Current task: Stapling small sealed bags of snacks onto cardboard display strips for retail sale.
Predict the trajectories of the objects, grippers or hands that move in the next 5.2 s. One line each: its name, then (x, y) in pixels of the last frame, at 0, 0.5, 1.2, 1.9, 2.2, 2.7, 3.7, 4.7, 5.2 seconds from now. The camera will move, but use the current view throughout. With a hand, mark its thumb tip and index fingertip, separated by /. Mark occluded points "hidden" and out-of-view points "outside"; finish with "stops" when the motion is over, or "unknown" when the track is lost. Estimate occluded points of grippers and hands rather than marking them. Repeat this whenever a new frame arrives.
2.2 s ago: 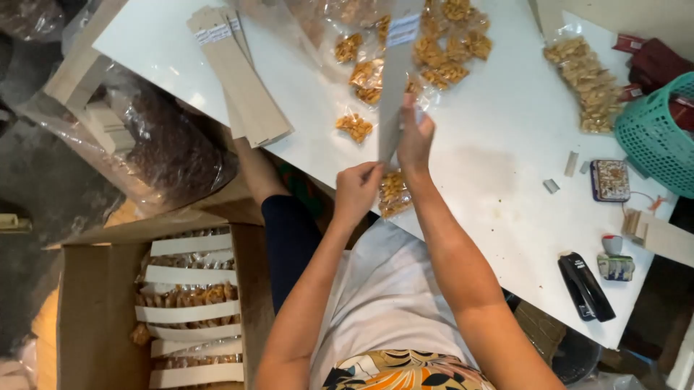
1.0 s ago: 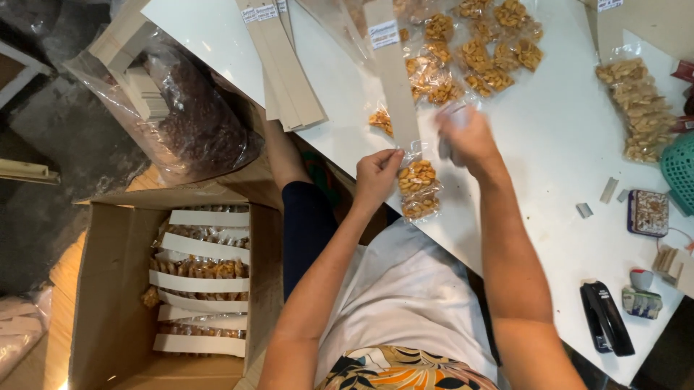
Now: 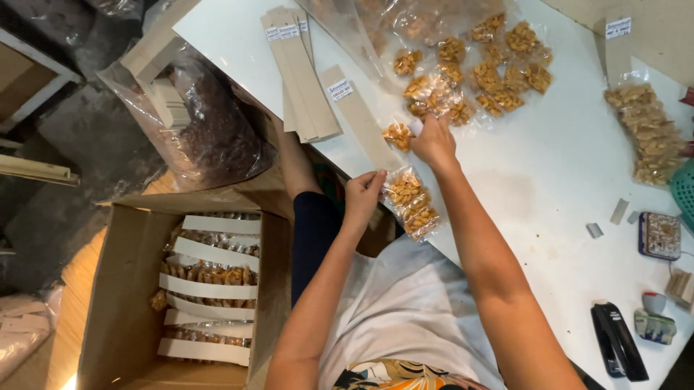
small grey stapler: (416, 128) (415, 136) (471, 183) (452, 146) (471, 139) (470, 119) (466, 139) (485, 111) (510, 123)
labelled cardboard display strip: (375, 146) (381, 149) (400, 150) (416, 138) (432, 141) (434, 137) (430, 148) (450, 149) (429, 165)
small clear snack bag: (404, 190) (407, 192) (419, 192) hidden hidden hidden hidden hidden hidden
small clear snack bag: (398, 135) (399, 141) (459, 162) (431, 185) (439, 188) (437, 188) hidden hidden hidden
left hand: (383, 173)/(386, 174) (385, 176)/(388, 176) (398, 170)/(399, 168) (413, 167)/(418, 167) (422, 169)/(424, 169) (419, 169)/(423, 171) (422, 164)/(424, 156) (436, 157)/(440, 159) (416, 155)/(417, 153)
right hand: (409, 142)/(421, 128) (393, 153)/(420, 133) (474, 197)/(473, 176) (429, 159)/(434, 150) (497, 100)/(477, 112) (455, 93)/(445, 120) (451, 146)/(452, 142) (475, 87)/(462, 109) (490, 129)/(505, 119)

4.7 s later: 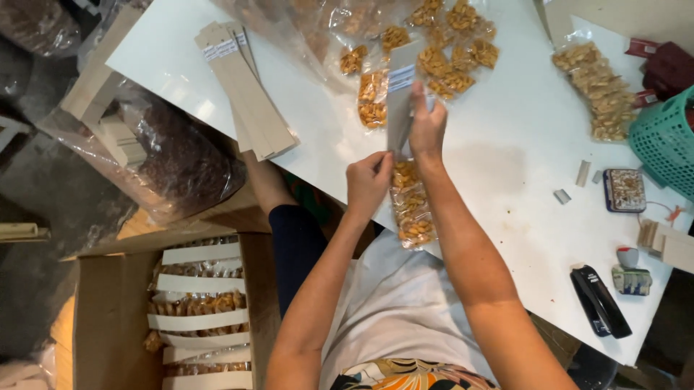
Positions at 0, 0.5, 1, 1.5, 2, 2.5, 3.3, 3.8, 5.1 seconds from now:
small grey stapler: (426, 104) (457, 109) (417, 126) (420, 124) (405, 107) (412, 122) (433, 92) (454, 92) (426, 89)
labelled cardboard display strip: (401, 146) (389, 163) (393, 158) (411, 160) (381, 171) (398, 171) (406, 170) (402, 185) (409, 184)
small clear snack bag: hidden (435, 118) (395, 168) (411, 171) (379, 172) hidden hidden hidden hidden
small clear snack bag: hidden hidden hidden (372, 115) (372, 115) (392, 162) (402, 166) (393, 171) hidden
small clear snack bag: hidden hidden hidden hidden (455, 83) (455, 83) (455, 83) (464, 70) (405, 166)
left hand: (390, 156)/(395, 157) (374, 155)/(375, 152) (381, 149)/(385, 150) (399, 154)/(405, 153) (360, 159)/(360, 159) (372, 154)/(380, 143) (392, 153)/(398, 150) (375, 152)/(374, 151) (388, 153)/(395, 150)
right hand: (410, 82)/(405, 104) (440, 118)/(451, 106) (402, 136)/(404, 128) (436, 72)/(415, 84) (394, 117)/(406, 111) (395, 139)/(398, 127) (419, 67)/(402, 91) (452, 101)/(464, 81) (403, 68)/(398, 94)

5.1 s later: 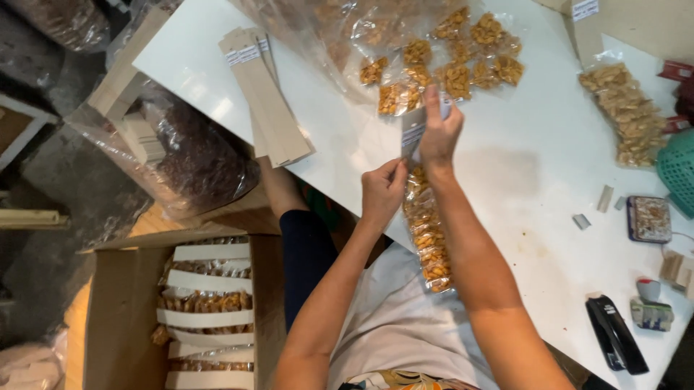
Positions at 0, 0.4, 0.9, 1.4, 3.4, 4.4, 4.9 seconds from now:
small grey stapler: (444, 108) (449, 68) (453, 132) (461, 134) (445, 289) (450, 287) (441, 280)
labelled cardboard display strip: (421, 200) (420, 212) (424, 209) (427, 210) (430, 216) stops
small clear snack bag: hidden hidden (422, 159) (420, 172) hidden hidden (400, 165)
left hand: (401, 168)/(409, 165) (392, 163)/(395, 164) (392, 157)/(396, 152) (407, 154)/(411, 154) (402, 269)/(409, 257) (406, 270)/(410, 257) (391, 266)/(398, 250)
right hand: (422, 87)/(415, 112) (430, 75)/(445, 68) (428, 152)/(441, 145) (435, 128)/(452, 131) unknown

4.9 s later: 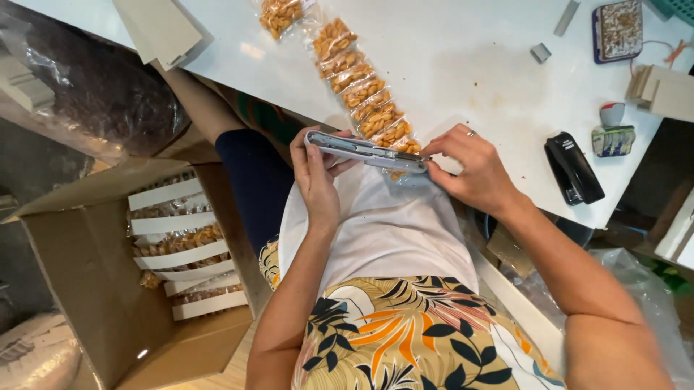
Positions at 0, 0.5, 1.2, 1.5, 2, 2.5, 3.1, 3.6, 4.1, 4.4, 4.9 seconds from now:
small grey stapler: (367, 152) (365, 143) outside outside outside outside outside outside (404, 31) (392, 68) outside
labelled cardboard display strip: (361, 90) (361, 90) (361, 90) (361, 90) (367, 91) (370, 87) (377, 84) (320, 98) (114, 207) (185, 207) (189, 225)
small clear snack bag: (282, 14) (282, 14) outside outside outside (318, 12) (320, 7) (121, 160) outside hidden hidden
left hand: (305, 148)/(314, 129) (298, 124)/(314, 100) (254, 40)/(239, 24) outside (317, 12)/(304, 6) outside/(320, 2) outside/(336, 20) (184, 113)/(202, 112) outside (164, 222)/(151, 202) (176, 14)/(135, 20)
right hand: (424, 162)/(421, 154) (389, 129)/(370, 140) outside outside outside (340, 12)/outside outside unknown

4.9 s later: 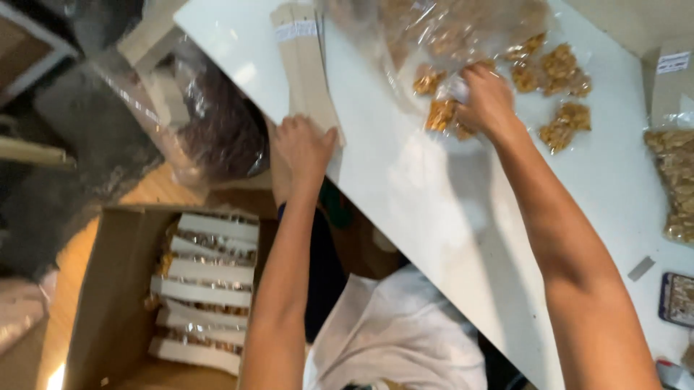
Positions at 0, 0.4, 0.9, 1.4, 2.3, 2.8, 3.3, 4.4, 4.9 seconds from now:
small grey stapler: (461, 91) (465, 116) (470, 149) (427, 172) (419, 168) (465, 227) (491, 234) (576, 245) (501, 249)
labelled cardboard display strip: (306, 74) (310, 83) (318, 139) (309, 141) (332, 126) (417, 152) (448, 161) (435, 151) (452, 152)
small clear snack bag: hidden hidden hidden (426, 154) (413, 154) (424, 249) (445, 259) (442, 249) hidden
small clear snack bag: hidden hidden hidden (546, 242) (546, 242) (546, 242) (546, 242) (544, 235) (457, 256)
left hand: (337, 133)/(307, 126) (313, 132)/(313, 134) (312, 196)/(311, 185) (338, 207)/(328, 192) (355, 188)/(353, 176) (412, 214)/(412, 206) (435, 241)/(436, 236) (432, 227)/(431, 218) (440, 232)/(445, 220)
right hand: (458, 103)/(462, 80) (425, 58)/(436, 56) (471, 167)/(463, 129) (426, 184)/(438, 168) (423, 182)/(428, 167) (443, 237)/(447, 227) (458, 239)/(467, 230) (550, 237)/(578, 247) (468, 260)/(490, 237)

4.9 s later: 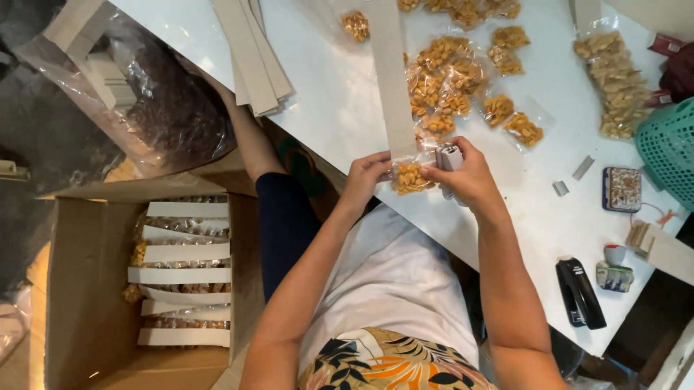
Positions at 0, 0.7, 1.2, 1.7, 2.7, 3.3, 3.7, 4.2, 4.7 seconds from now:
small grey stapler: (449, 161) (462, 133) (459, 128) (502, 158) (456, 135) (443, 137) (460, 117) (446, 137) (443, 123)
labelled cardboard display strip: (391, 76) (455, 71) (454, 77) (379, 95) (419, 86) (449, 87) (413, 102) (383, 94) (384, 96)
small clear snack bag: (411, 178) (427, 180) (425, 182) (401, 183) hidden hidden hidden hidden hidden
small clear snack bag: (524, 129) (524, 129) (524, 129) (468, 165) (415, 178) (422, 178) (408, 181) hidden hidden
small clear snack bag: hidden hidden hidden hidden hidden hidden hidden (415, 180) (401, 173)
left hand: (394, 161)/(399, 151) (417, 164)/(422, 162) (413, 168)/(415, 165) (387, 153)/(387, 149) (404, 155)/(408, 155) (410, 162)/(415, 162) (391, 161)/(394, 158) (382, 155)/(389, 144) (385, 149)/(390, 148)
right hand: (420, 178)/(438, 154) (485, 85)/(483, 100) (451, 93)/(459, 108) (469, 171)/(488, 153) (489, 107)/(463, 117) (467, 85)/(442, 100) (437, 126)/(452, 117) (418, 157)/(422, 143) (435, 108)/(434, 113)

